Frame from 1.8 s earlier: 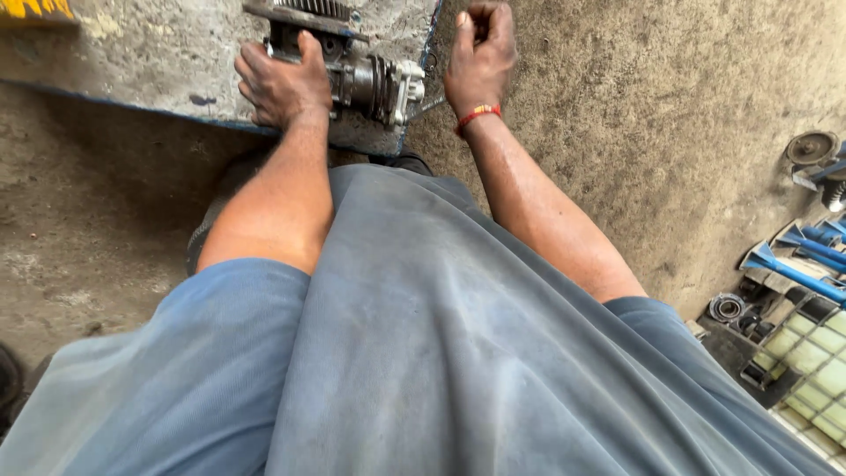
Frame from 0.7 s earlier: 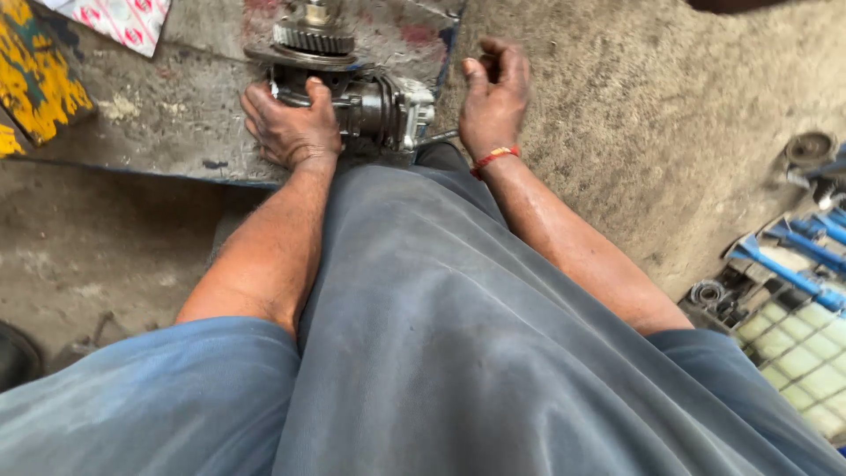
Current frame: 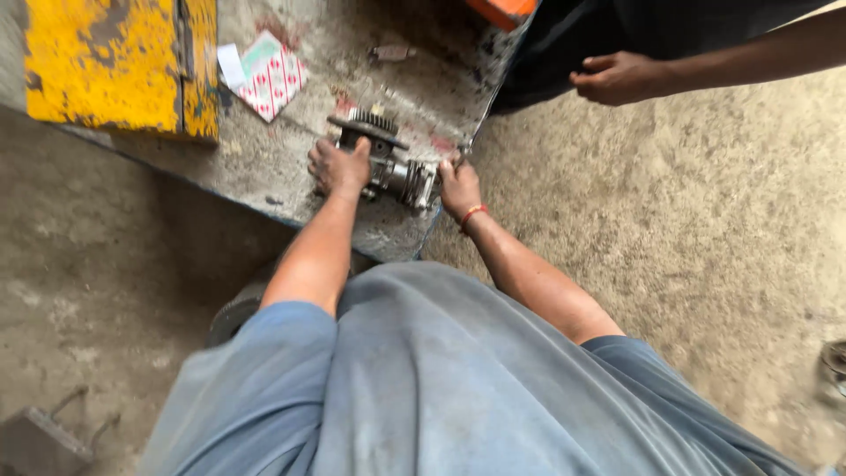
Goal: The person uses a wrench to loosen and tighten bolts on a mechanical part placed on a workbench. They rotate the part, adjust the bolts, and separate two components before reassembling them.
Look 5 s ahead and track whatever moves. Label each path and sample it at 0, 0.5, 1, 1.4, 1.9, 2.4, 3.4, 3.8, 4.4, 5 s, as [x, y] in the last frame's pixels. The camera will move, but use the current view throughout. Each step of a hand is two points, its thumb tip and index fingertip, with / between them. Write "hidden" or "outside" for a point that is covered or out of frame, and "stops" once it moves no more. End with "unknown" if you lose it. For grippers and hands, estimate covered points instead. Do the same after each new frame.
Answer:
metal compressor assembly with gear and finned head: [379, 168] [385, 121] [385, 121] [386, 128] [399, 120] [378, 157] [383, 143] [382, 143] [386, 169] [377, 152]
steel wrench: [453, 161] [463, 59] [458, 39] [465, 41] [465, 41] hidden hidden hidden hidden hidden
left hand: [366, 145]/[328, 142] [262, 218]/[250, 233] [282, 257]/[267, 265] [276, 254]/[263, 257] [238, 292]/[218, 294] [324, 243]/[301, 223] [368, 216]/[352, 182] [373, 205]/[355, 184] [345, 155]/[333, 165] [352, 129]/[329, 123]
right hand: [449, 160]/[452, 164] [471, 51]/[471, 54] [445, 62]/[451, 50] [407, 163]/[412, 109] [414, 170]/[419, 112] [393, 205]/[396, 172] [402, 205]/[403, 193] [400, 202]/[395, 195] [386, 166]/[386, 167] [390, 135]/[393, 132]

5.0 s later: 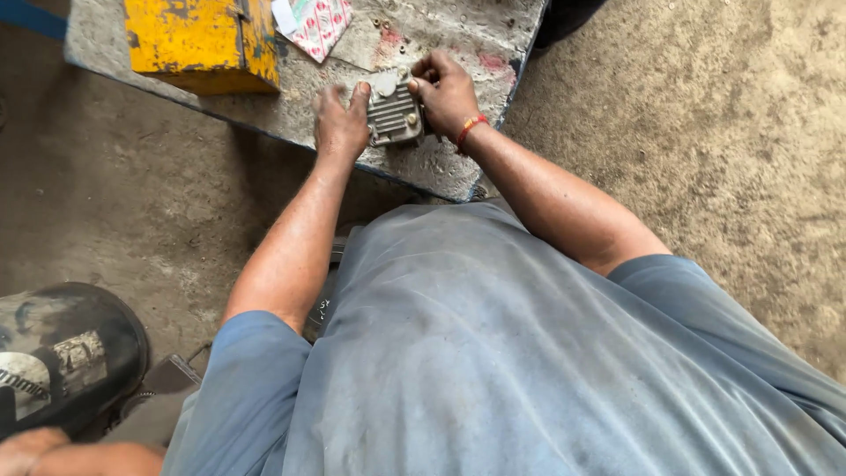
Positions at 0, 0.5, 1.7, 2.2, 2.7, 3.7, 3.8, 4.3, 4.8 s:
metal compressor assembly with gear and finned head: [393, 108] [395, 109] [396, 113] [402, 112] [400, 106] [396, 116] [396, 116] [399, 113] [407, 121]
left hand: [371, 88]/[351, 89] [398, 104]/[366, 69] [400, 104]/[391, 59] [403, 109]/[397, 61] [404, 102]/[396, 55] [411, 87]/[357, 35] [412, 93]/[353, 41] [414, 101]/[358, 53] [422, 106]/[358, 66]
right hand: [412, 81]/[415, 76] [430, 85]/[438, 83] [424, 135]/[441, 97] [424, 142]/[454, 92] [441, 100]/[423, 132] [392, 85]/[402, 66] [391, 82]/[399, 68] [391, 83]/[399, 83] [373, 59]/[380, 56]

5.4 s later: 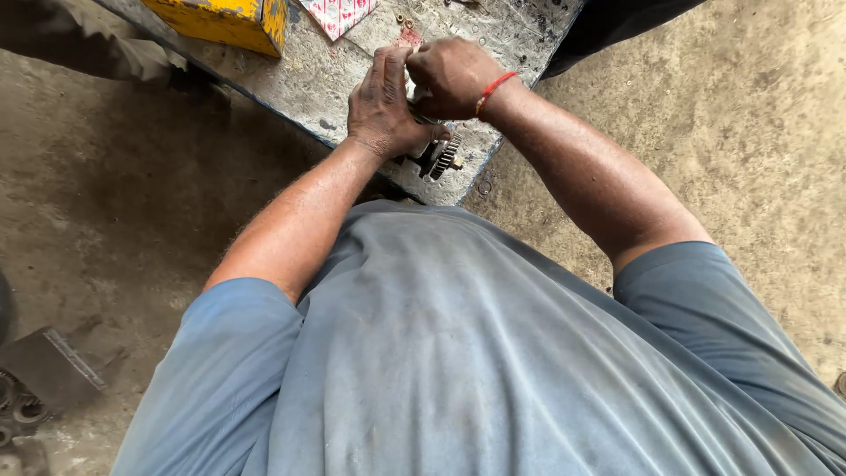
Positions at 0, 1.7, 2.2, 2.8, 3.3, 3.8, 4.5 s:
metal compressor assembly with gear and finned head: [423, 132] [334, 175] [417, 145] [408, 144] [400, 139] [435, 176] [454, 150]
left hand: [448, 130]/[407, 49] [285, 150]/[294, 154] [375, 119]/[381, 117] [392, 105]/[380, 123] [364, 101]/[374, 102] [459, 132]/[450, 131] [456, 98]/[453, 99]
right hand: [417, 96]/[428, 85] [338, 219]/[364, 145] [419, 182]/[451, 118] [401, 183]/[429, 110] [401, 179]/[426, 105] [405, 189]/[452, 123] [440, 188]/[478, 141]

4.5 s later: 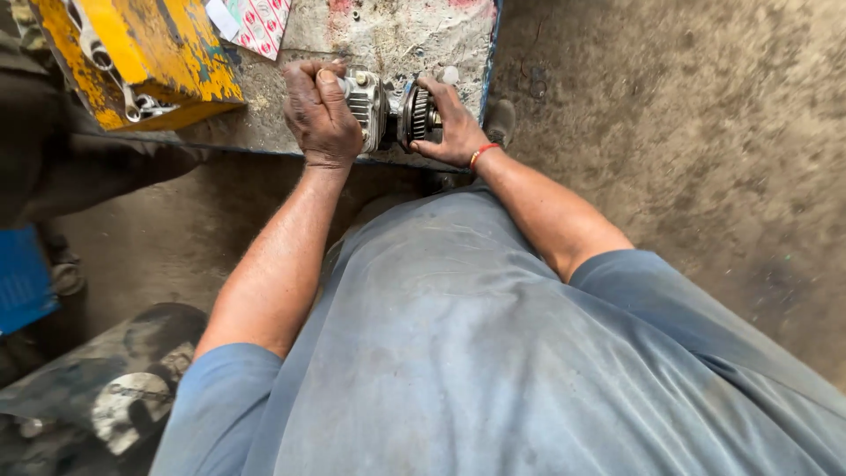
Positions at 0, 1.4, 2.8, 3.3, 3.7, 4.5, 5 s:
left hand: [322, 72]/[327, 72] [335, 58]/[333, 61] [359, 95]/[359, 86] [358, 94]/[359, 79] [356, 94]/[357, 78] [352, 87]/[352, 78] [356, 86]/[357, 79]
right hand: [413, 148]/[421, 81] [413, 146]/[428, 79] [419, 153]/[433, 92] [421, 147]/[436, 81] [408, 115]/[424, 94] stops

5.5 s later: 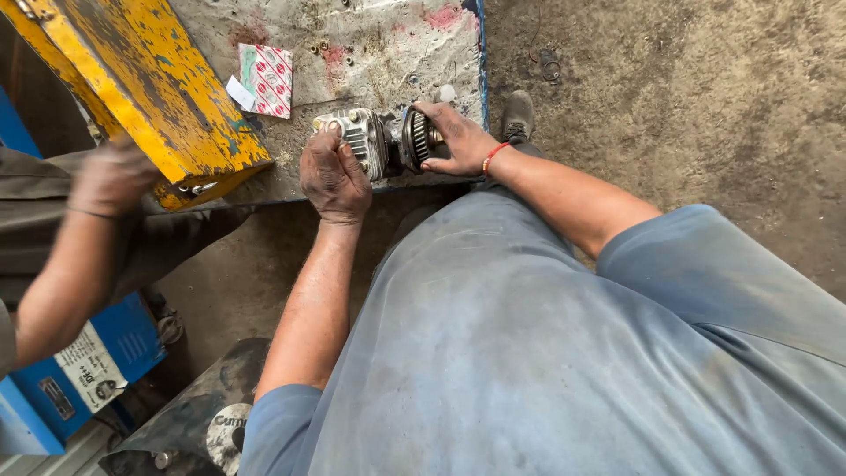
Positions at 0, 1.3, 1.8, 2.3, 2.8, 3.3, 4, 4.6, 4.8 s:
metal compressor assembly with gear and finned head: [379, 143] [380, 148] [378, 145] [380, 142] [383, 156] [377, 152] [392, 168] [408, 166] [408, 159]
left hand: [343, 144]/[338, 135] [346, 148]/[344, 143] [345, 146]/[341, 140] [344, 143]/[341, 139] [342, 156]/[336, 146] [346, 152]/[343, 147] [360, 151]/[353, 145] [366, 157]/[363, 159] [373, 144]/[371, 150]
right hand: [426, 169]/[418, 105] [434, 175]/[422, 114] [414, 144]/[421, 117] [415, 151]/[422, 110] [423, 179]/[410, 120] [413, 149]/[413, 108] [412, 149]/[422, 136] [439, 166]/[440, 122] [442, 158]/[445, 124]

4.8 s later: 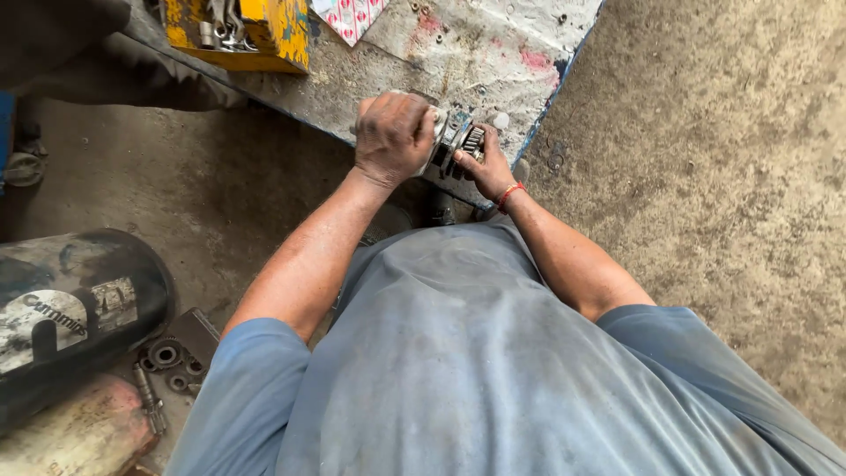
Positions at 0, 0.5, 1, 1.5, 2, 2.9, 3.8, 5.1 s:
metal compressor assembly with gear and finned head: [434, 139] [439, 129] [440, 128] [441, 136] [451, 134] [452, 134] [453, 124] [467, 147]
small white plastic cap: [501, 120] [501, 120] [501, 120] [501, 120] [501, 120] [501, 120] [501, 120] [527, 121]
left hand: [426, 112]/[420, 114] [455, 59]/[457, 55] [485, 104]/[455, 90] [479, 107]/[456, 95] [482, 111]/[460, 100] [478, 118]/[462, 108] [454, 144]/[437, 68] [466, 173]/[438, 118]
right hand: [455, 155]/[475, 128] [460, 145]/[480, 122] [458, 147]/[483, 113] [490, 109]/[477, 114] [455, 169]/[486, 124] [453, 167]/[486, 120] [474, 140]/[482, 135] [518, 132]/[517, 135]

